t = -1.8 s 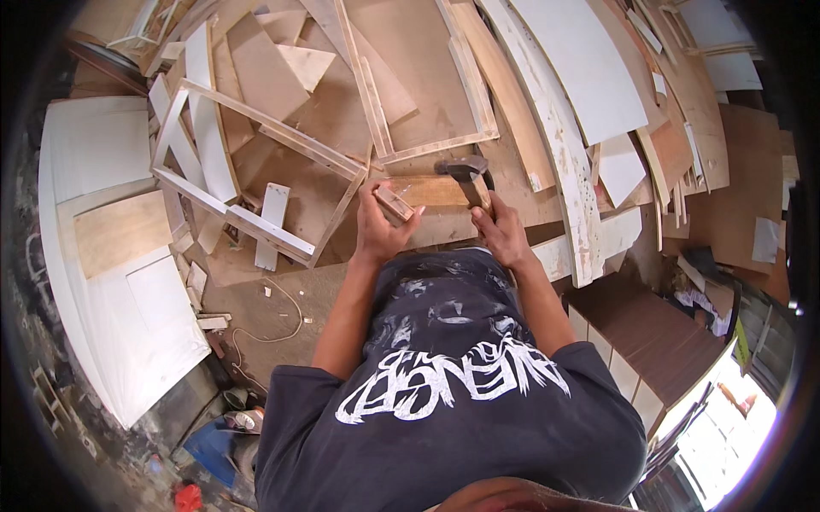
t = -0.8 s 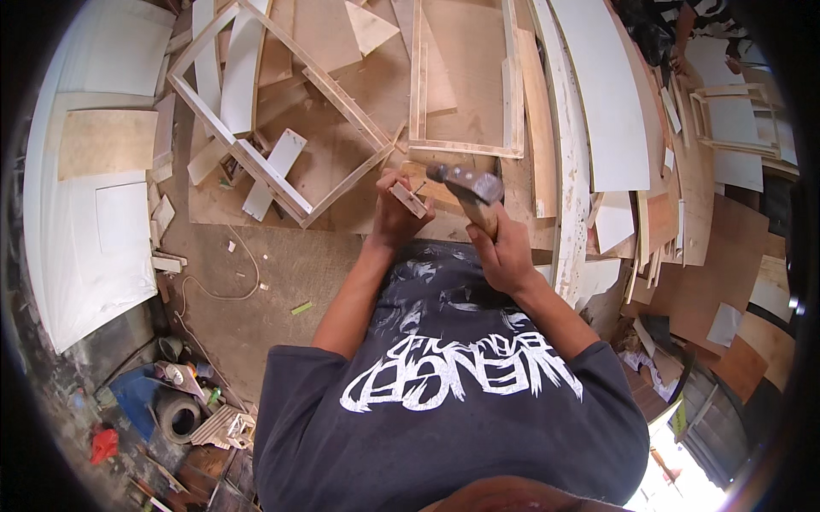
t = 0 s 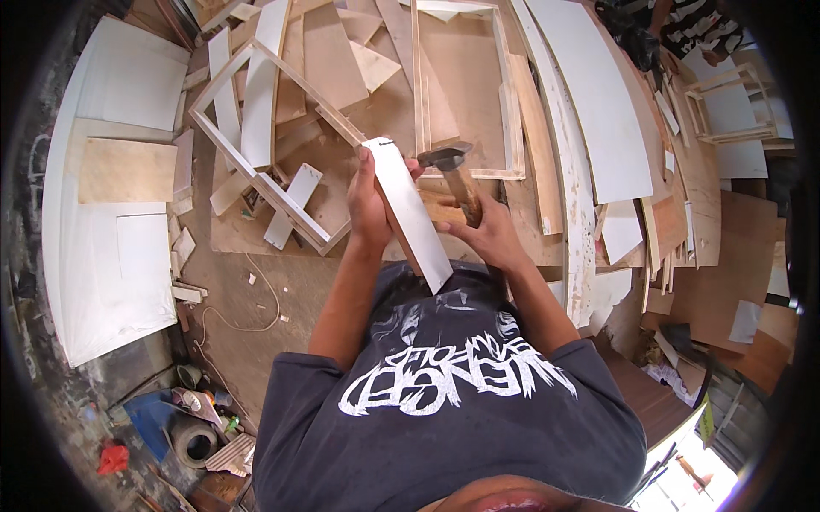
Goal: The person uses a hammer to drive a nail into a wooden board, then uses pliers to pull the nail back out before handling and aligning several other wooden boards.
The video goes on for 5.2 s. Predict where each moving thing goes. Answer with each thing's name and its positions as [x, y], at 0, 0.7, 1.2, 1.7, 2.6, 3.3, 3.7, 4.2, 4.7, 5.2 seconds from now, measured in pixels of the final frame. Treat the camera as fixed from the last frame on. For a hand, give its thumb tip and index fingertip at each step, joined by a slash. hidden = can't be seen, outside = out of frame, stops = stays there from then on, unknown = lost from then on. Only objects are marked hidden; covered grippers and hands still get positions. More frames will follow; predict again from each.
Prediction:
short white-faced wooden board: [407, 215] [411, 245] [428, 231] [425, 236] [429, 243] [418, 203] [423, 212] [438, 224] [439, 227] [415, 233]
wooden-handled hammer: [464, 193] [478, 215] [475, 214] [465, 222] [475, 216] [492, 201] [485, 218] [491, 245] [490, 246] [496, 230]
small metal nail: [387, 143] [423, 211] [438, 215] [438, 215] [445, 209] [416, 163] [437, 210] [451, 220] [453, 223] [439, 185]
left hand: [361, 152]/[390, 142] [403, 215]/[428, 228] [419, 209]/[437, 216] [418, 213]/[435, 219] [423, 213]/[445, 228] [423, 211]/[422, 188] [433, 213]/[433, 200] [444, 222]/[439, 205] [448, 222]/[441, 204] [430, 198]/[431, 211]
right hand: [444, 221]/[458, 200] [477, 223]/[478, 233] [476, 220]/[483, 217] [467, 235]/[474, 226] [473, 225]/[480, 222] [484, 199]/[488, 217] [486, 230]/[495, 234] [486, 270]/[499, 262] [495, 264]/[505, 263] [491, 243]/[502, 248]

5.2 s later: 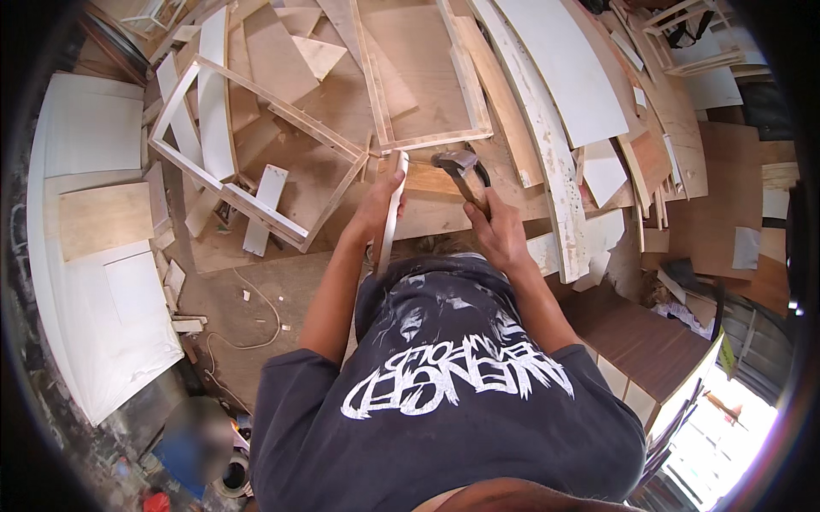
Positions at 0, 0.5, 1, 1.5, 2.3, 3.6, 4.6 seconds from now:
short white-faced wooden board: [391, 211] [410, 225] [414, 228] [414, 229] [390, 212] [392, 205] [335, 173]
wooden-handled hammer: [471, 189] [449, 200] [447, 199] [444, 200] [454, 184] [441, 190] [446, 184]
small metal nail: [405, 157] hidden hidden hidden [389, 158] hidden [326, 104]
left hand: [398, 173]/[402, 186] [405, 182]/[402, 200] [410, 190]/[403, 203] [412, 190]/[403, 202] [374, 167]/[393, 180] [393, 176]/[412, 189] [296, 136]/[344, 124]
right hand: [468, 204]/[482, 208] [448, 210]/[459, 207] [441, 211]/[453, 206] [439, 210]/[448, 207] [456, 195]/[464, 201] [438, 203]/[445, 195] [431, 189]/[431, 168]

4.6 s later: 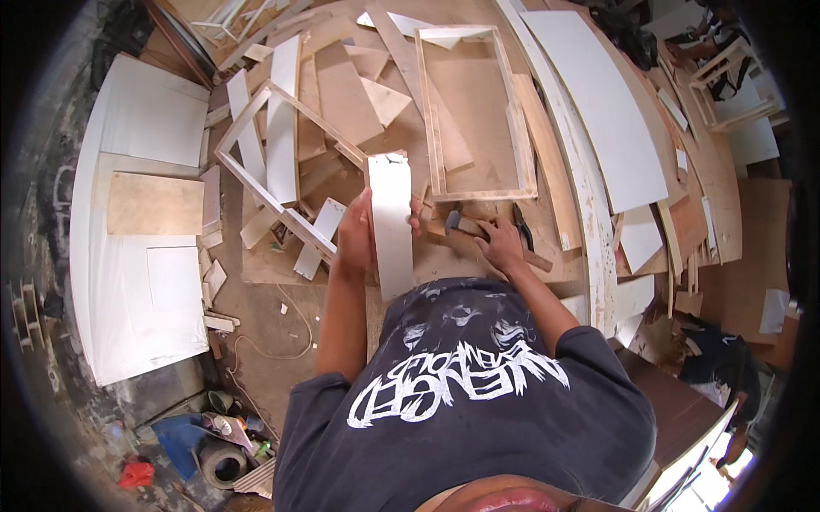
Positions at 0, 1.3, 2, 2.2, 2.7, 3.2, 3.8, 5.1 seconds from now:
short white-faced wooden board: [392, 223] [368, 217] [293, 247] [291, 245] [287, 285] [295, 318] [298, 338] [324, 246]
wooden-handled hammer: [491, 238] hidden [479, 250] stops
black pliers: [521, 228] [452, 251] [360, 283] [356, 280] [353, 307] [370, 318] [377, 321] [412, 247]
small metal nail: [391, 159] [388, 211] [306, 248] [302, 252] [297, 292] [314, 317] [312, 335] [337, 233]
left hand: [362, 185]/[405, 179] [355, 238]/[380, 172] [288, 281]/[300, 199] [293, 283]/[303, 210] [298, 317]/[311, 262] [318, 343]/[301, 301] [308, 347]/[282, 313] [367, 269]/[318, 221]
right hand: [477, 241]/[480, 221] [451, 270]/[440, 258] [343, 302]/[337, 293] [333, 300]/[341, 299] [324, 331]/[352, 346] [361, 345]/[374, 320] [402, 287]/[406, 274] [389, 271]/[375, 248]

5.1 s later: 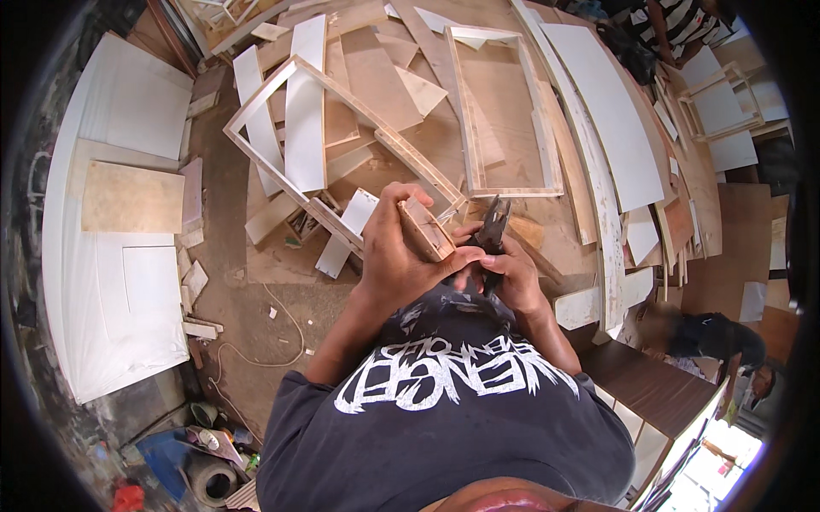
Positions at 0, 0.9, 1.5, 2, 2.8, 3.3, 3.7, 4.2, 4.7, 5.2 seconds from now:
short white-faced wooden board: [427, 230] [442, 280] [438, 312] [451, 271] [465, 249] [473, 252] [458, 272] [458, 261] [470, 237] [477, 283]
black pliers: [491, 236] [474, 283] [465, 303] [475, 269] [479, 262] [486, 264] [545, 227] [534, 259] [545, 222] [551, 227]
small metal nail: [445, 215] [451, 268] [444, 292] [460, 249] [470, 242] [480, 246] [560, 196] hidden hidden hidden
left hand: [476, 255]/[424, 201] [469, 323]/[428, 246] [467, 342]/[418, 285] [428, 240]/[446, 248] [428, 231]/[460, 238] [438, 232]/[467, 237] [419, 286]/[451, 284] [402, 220]/[432, 244] [394, 194]/[430, 221] [387, 254]/[431, 269]
right hand: [487, 258]/[458, 236] [478, 314]/[473, 275] [468, 342]/[449, 314] [461, 302]/[458, 291] [471, 290]/[464, 277] [472, 293]/[468, 273] [526, 254]/[530, 239] [526, 271]/[526, 270] [540, 232]/[550, 222] [507, 288]/[494, 247]

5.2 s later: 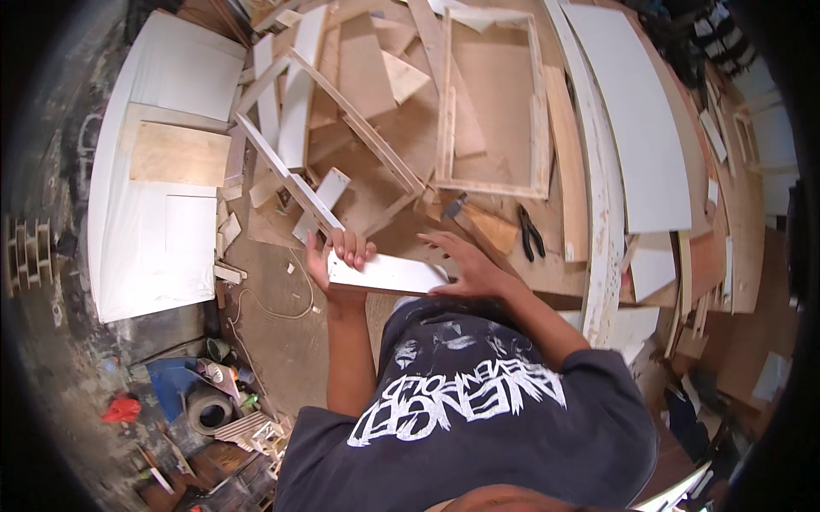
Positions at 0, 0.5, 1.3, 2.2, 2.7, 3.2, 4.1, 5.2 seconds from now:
short white-faced wooden board: [388, 274] [412, 243] [415, 269] [420, 279] [421, 273] [452, 265] [461, 263] [462, 263]
wooden-handled hammer: [478, 237] [478, 237] [478, 237] [482, 239] [517, 239] [567, 222] [561, 234] [561, 234]
left hand: [306, 231]/[335, 251] [399, 231]/[400, 220] [422, 244]/[426, 233] [424, 254]/[425, 249] [428, 247]/[428, 240] [456, 240]/[449, 245] [463, 238]/[457, 246] [465, 237]/[458, 247]
right hand: [432, 287]/[427, 242] [429, 280]/[444, 249] [555, 258]/[561, 249] [494, 240]/[499, 246] [514, 249]/[525, 256] [570, 233]/[578, 245] [480, 226]/[479, 220] [478, 232]/[474, 219]

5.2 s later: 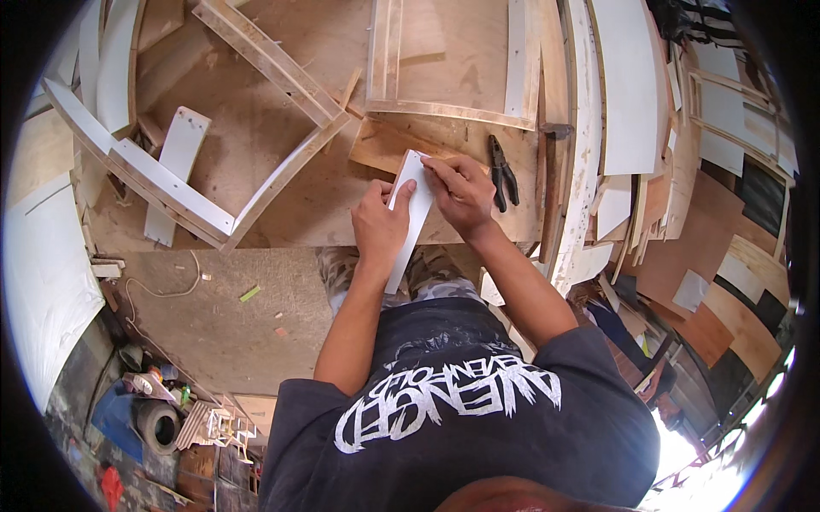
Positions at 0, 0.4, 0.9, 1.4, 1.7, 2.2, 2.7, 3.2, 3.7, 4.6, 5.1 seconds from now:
wooden-handled hammer: [552, 186] [552, 186] [558, 171] [477, 219] [480, 225] [454, 230] [464, 226] [473, 215] [477, 207] [497, 195] [477, 188]
right hand: [431, 175]/[427, 159] [457, 181]/[470, 155] [551, 163]/[565, 158] [457, 224]/[468, 205] [458, 223]/[468, 207] [447, 243]/[447, 196] [452, 235]/[439, 198] [460, 228]/[465, 190] [464, 214]/[472, 191] [476, 207]/[484, 190] [467, 200]/[478, 180]

